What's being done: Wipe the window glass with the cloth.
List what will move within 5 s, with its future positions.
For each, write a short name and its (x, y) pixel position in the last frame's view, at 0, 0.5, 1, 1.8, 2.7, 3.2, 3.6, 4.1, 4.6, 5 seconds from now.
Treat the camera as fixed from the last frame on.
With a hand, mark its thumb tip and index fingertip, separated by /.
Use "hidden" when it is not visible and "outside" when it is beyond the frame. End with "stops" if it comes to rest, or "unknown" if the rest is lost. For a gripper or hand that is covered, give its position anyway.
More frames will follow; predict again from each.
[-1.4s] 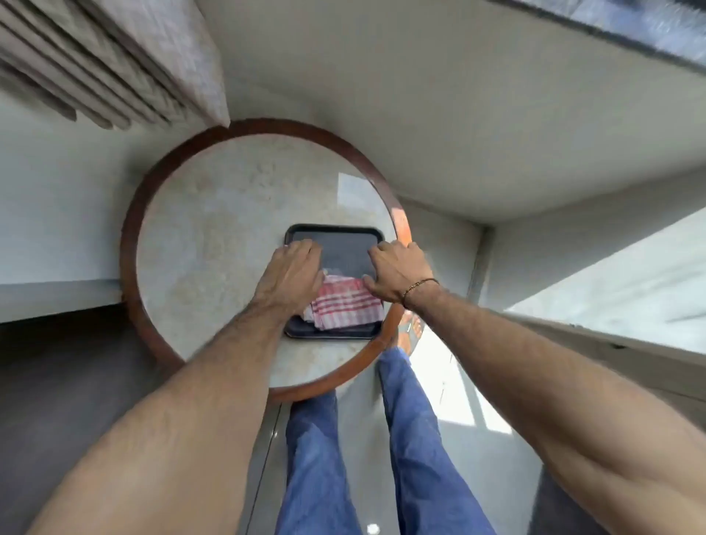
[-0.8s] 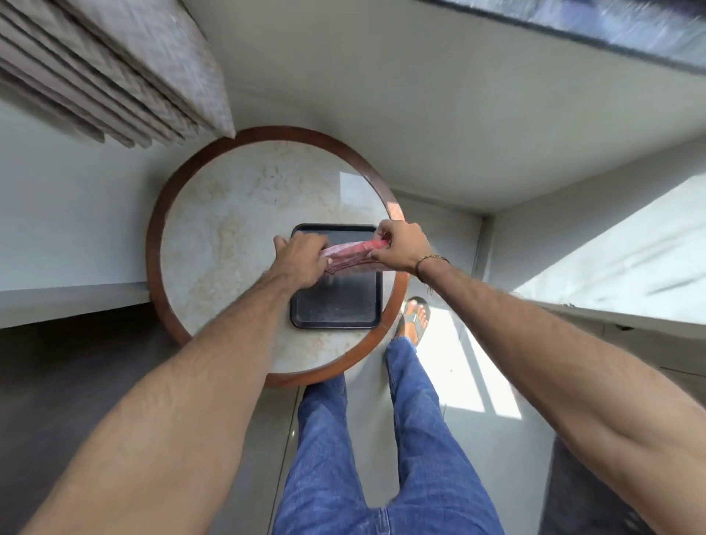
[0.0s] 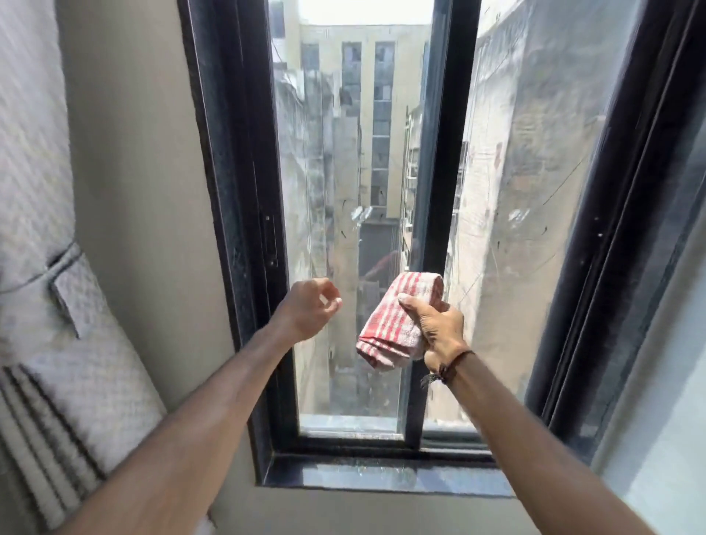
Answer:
red and white checked cloth: (397, 322) (396, 211) (355, 186) (351, 250) (331, 215) (493, 260) (557, 218) (525, 256) (560, 230) (551, 249)
left hand: (339, 297)/(337, 296) (299, 200)/(277, 162) (301, 201)/(277, 162) (300, 200)/(277, 159) (299, 202)/(279, 161) (369, 208)/(366, 161) (463, 171)/(457, 127) (466, 177)/(457, 129) (470, 178)/(458, 130) (470, 182)/(455, 133)
right hand: (395, 297)/(404, 295) (404, 203)/(409, 194) (334, 204)/(374, 174) (355, 274)/(358, 234) (350, 227)/(337, 199) (521, 233)/(505, 238) (558, 211)/(566, 220) (485, 259)/(509, 224) (529, 208)/(582, 197) (509, 251)/(545, 219)

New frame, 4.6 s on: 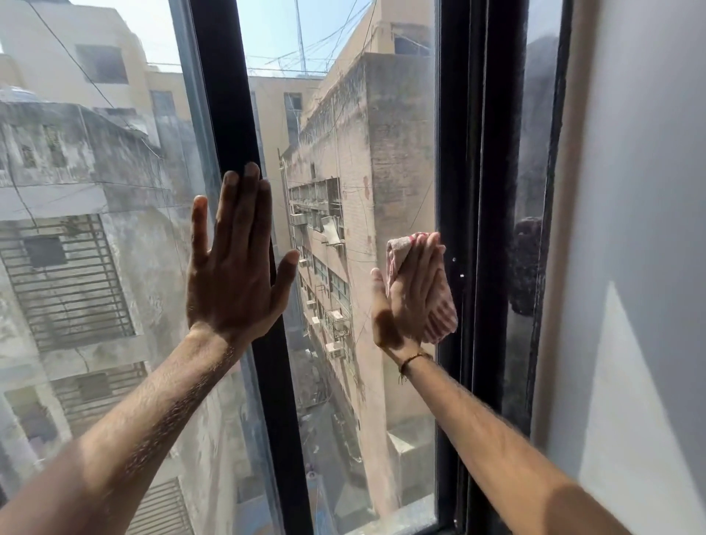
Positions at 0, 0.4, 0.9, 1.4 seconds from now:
red and white checked cloth: (421, 287) (418, 309) (384, 275) outside
left hand: (291, 245)/(254, 180) (292, 250)/(251, 184) (290, 252)/(249, 192) outside
right hand: (382, 266)/(434, 244) (375, 317)/(403, 274) (371, 294)/(357, 252) (299, 503)/(280, 504)

